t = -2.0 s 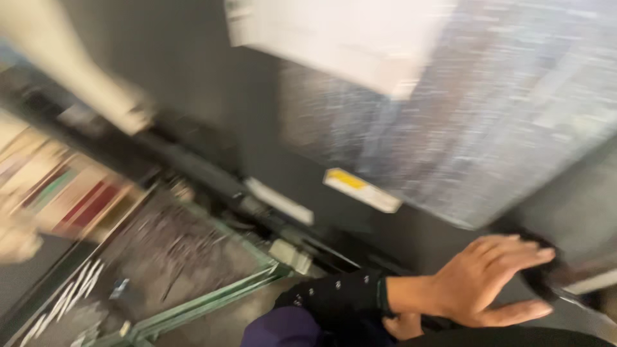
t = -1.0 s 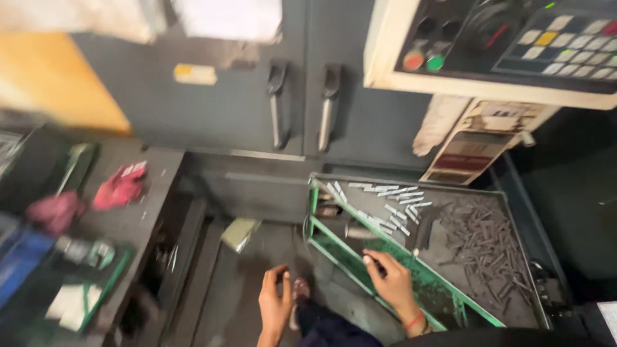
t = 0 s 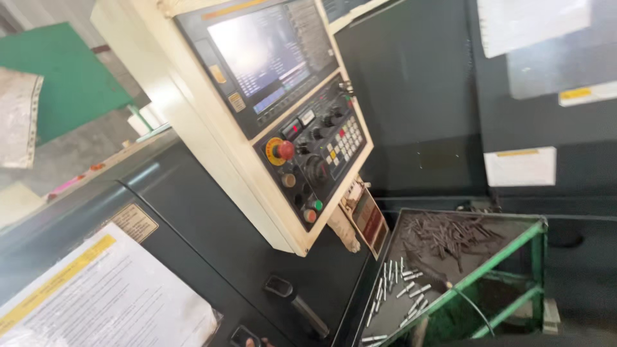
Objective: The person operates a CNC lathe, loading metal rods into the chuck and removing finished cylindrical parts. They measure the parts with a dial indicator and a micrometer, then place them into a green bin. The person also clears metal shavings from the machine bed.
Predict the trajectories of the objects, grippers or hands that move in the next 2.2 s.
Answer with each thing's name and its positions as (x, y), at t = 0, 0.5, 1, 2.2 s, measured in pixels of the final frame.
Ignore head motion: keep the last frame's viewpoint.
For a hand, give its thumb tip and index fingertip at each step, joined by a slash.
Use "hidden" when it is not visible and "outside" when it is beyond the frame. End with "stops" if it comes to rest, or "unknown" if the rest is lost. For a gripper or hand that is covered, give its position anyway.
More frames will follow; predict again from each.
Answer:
left hand: (234, 316)/(236, 315) (255, 326)/(271, 328) (259, 328)/(274, 328) outside

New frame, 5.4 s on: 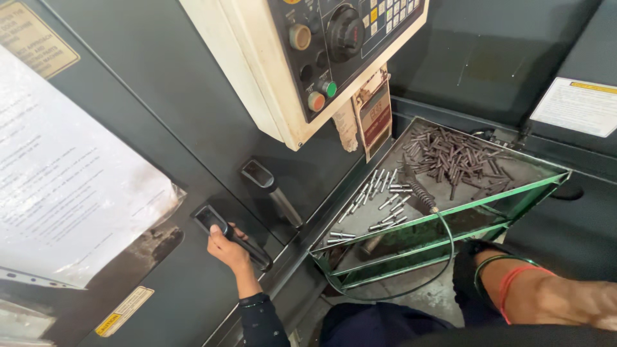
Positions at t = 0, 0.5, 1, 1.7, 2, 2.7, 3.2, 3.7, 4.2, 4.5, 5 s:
dark gray sliding lathe door with window and paper sheets: (101, 193) (101, 193) (101, 193) (101, 193) (101, 193) (101, 193) (101, 193) (101, 193) (101, 193) (73, 236) outside
plain dark gray sliding lathe door with handle: (231, 135) (231, 135) (231, 135) (231, 135) (231, 135) (231, 135) (231, 135) (231, 135) (231, 135) (231, 135) (250, 129)
short silver metal rod: hidden hidden hidden (389, 217) (402, 245) (437, 320) outside outside (399, 314) (345, 281) (299, 184)
left hand: (211, 228)/(231, 226) (209, 231)/(231, 229) (207, 233)/(227, 230) (210, 235)/(230, 232) (217, 230)/(237, 230) (234, 212)/(250, 214) (236, 202)/(251, 206) (239, 202)/(256, 207) (245, 208)/(260, 214) (234, 234)/(249, 239) outside

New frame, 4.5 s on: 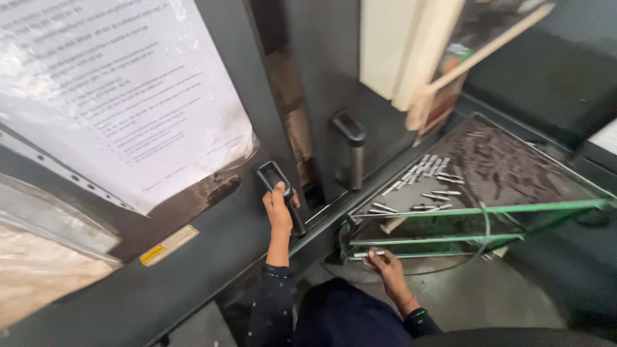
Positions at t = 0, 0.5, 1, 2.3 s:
dark gray sliding lathe door with window and paper sheets: (140, 145) outside outside outside
plain dark gray sliding lathe door with handle: (337, 96) (341, 79) (345, 119) (345, 119)
short silver metal rod: (369, 254) (360, 150) (363, 145) (189, 158)
machined silver cylindrical part: hidden (139, 154) (139, 154) outside
left hand: (278, 184)/(291, 192) (135, 303)/(160, 295) (166, 242)/(129, 253) outside
right hand: (371, 249)/(366, 246) (362, 153)/(366, 146) (359, 140)/(364, 134) (190, 154)/(189, 153)

